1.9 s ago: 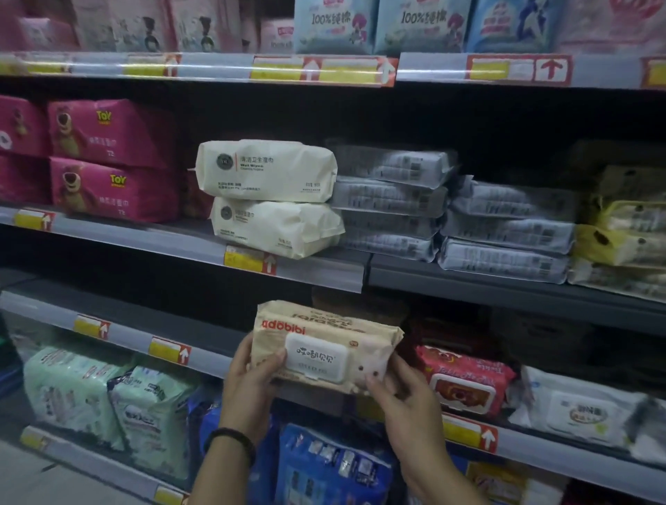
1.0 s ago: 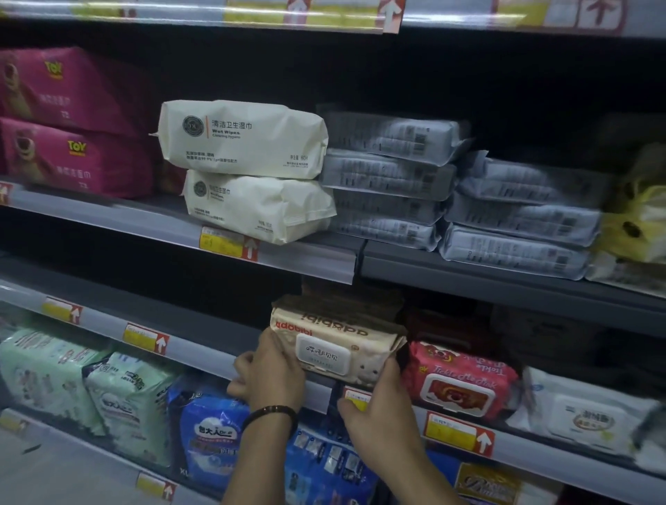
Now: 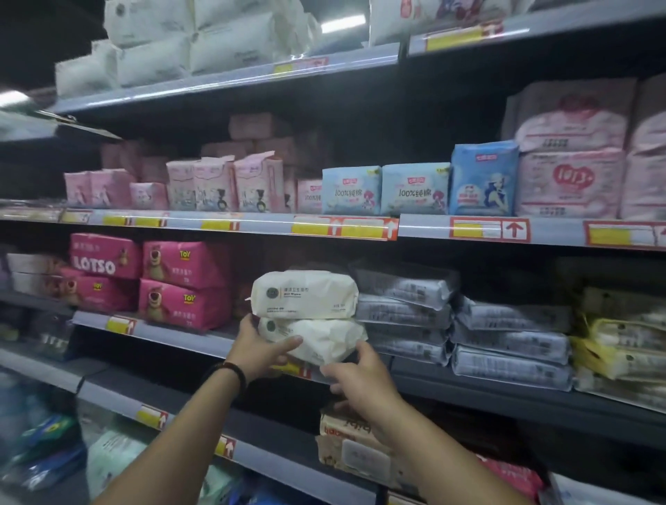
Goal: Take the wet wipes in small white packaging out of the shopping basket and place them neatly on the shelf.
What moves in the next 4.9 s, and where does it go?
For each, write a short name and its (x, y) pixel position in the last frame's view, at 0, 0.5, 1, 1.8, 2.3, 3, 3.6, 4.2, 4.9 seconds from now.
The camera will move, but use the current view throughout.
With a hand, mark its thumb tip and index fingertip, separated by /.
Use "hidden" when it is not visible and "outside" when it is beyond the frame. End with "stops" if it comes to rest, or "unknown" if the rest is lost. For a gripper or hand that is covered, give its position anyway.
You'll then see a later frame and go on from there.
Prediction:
white wet wipes pack: (305, 295) (287, 293) (290, 292) (304, 296) stops
white wet wipes pack: (312, 339) (299, 335) (299, 334) (307, 340) (300, 333) stops
left hand: (300, 343)/(268, 320) (293, 331)/(272, 316) (301, 329)/(283, 320) (263, 293)/(274, 306) (325, 295)/(297, 274) (398, 333)/(384, 288) (412, 313)/(402, 277) (431, 321)/(425, 292) (445, 328)/(434, 296)
right hand: (321, 367)/(336, 339) (288, 366)/(300, 328) (300, 345)/(306, 326) (325, 338)/(332, 314) (323, 342)/(334, 314) (394, 343)/(407, 303) (418, 353)/(436, 312) (404, 358)/(429, 318) (493, 375)/(511, 339)

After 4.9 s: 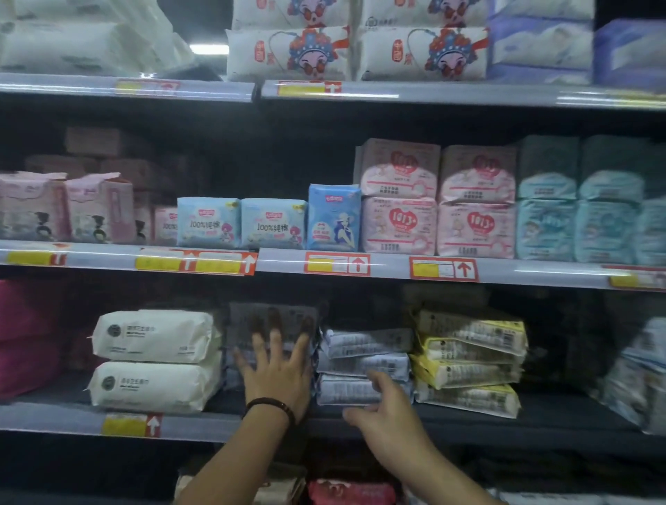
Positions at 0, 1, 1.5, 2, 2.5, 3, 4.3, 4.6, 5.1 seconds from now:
stack of yellow wipes packs: (468, 361) (468, 361) (468, 361) (468, 361) (468, 361) (466, 360) (447, 357) (449, 356) (443, 357)
left hand: (310, 360)/(302, 327) (369, 425)/(351, 379) (385, 416)/(374, 357) (391, 407)/(385, 352) (390, 402)/(372, 352) (527, 461)/(501, 387) (491, 438)/(467, 372) (477, 433)/(474, 365) (484, 401)/(473, 345)
right hand: (344, 405)/(364, 365) (365, 429)/(393, 383) (369, 404)/(394, 365) (369, 372)/(403, 343) (386, 399)/(399, 348) (511, 399)/(535, 376) (485, 366)/(502, 358) (498, 342)/(500, 335) (505, 332)/(496, 354)

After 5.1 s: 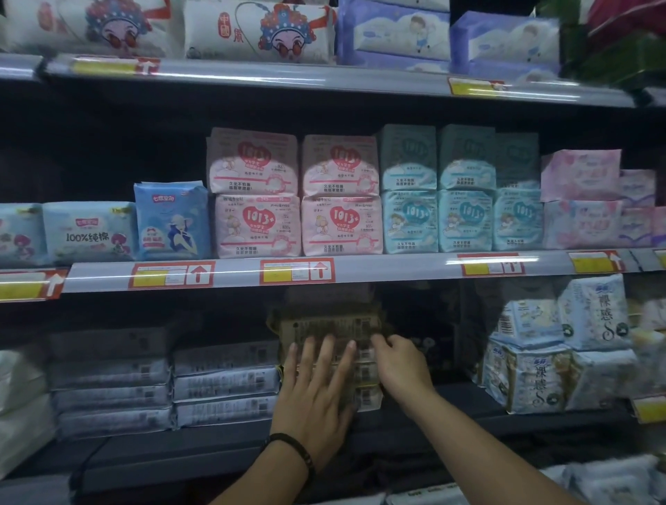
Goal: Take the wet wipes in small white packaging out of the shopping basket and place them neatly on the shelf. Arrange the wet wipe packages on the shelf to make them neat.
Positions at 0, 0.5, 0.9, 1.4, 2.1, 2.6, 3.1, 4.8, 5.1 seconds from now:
left hand: (354, 407)/(346, 347) (360, 400)/(350, 350) (362, 401)/(355, 342) outside outside outside outside unknown
right hand: (377, 330)/(371, 354) (375, 325)/(359, 343) (376, 328)/(366, 339) outside unknown

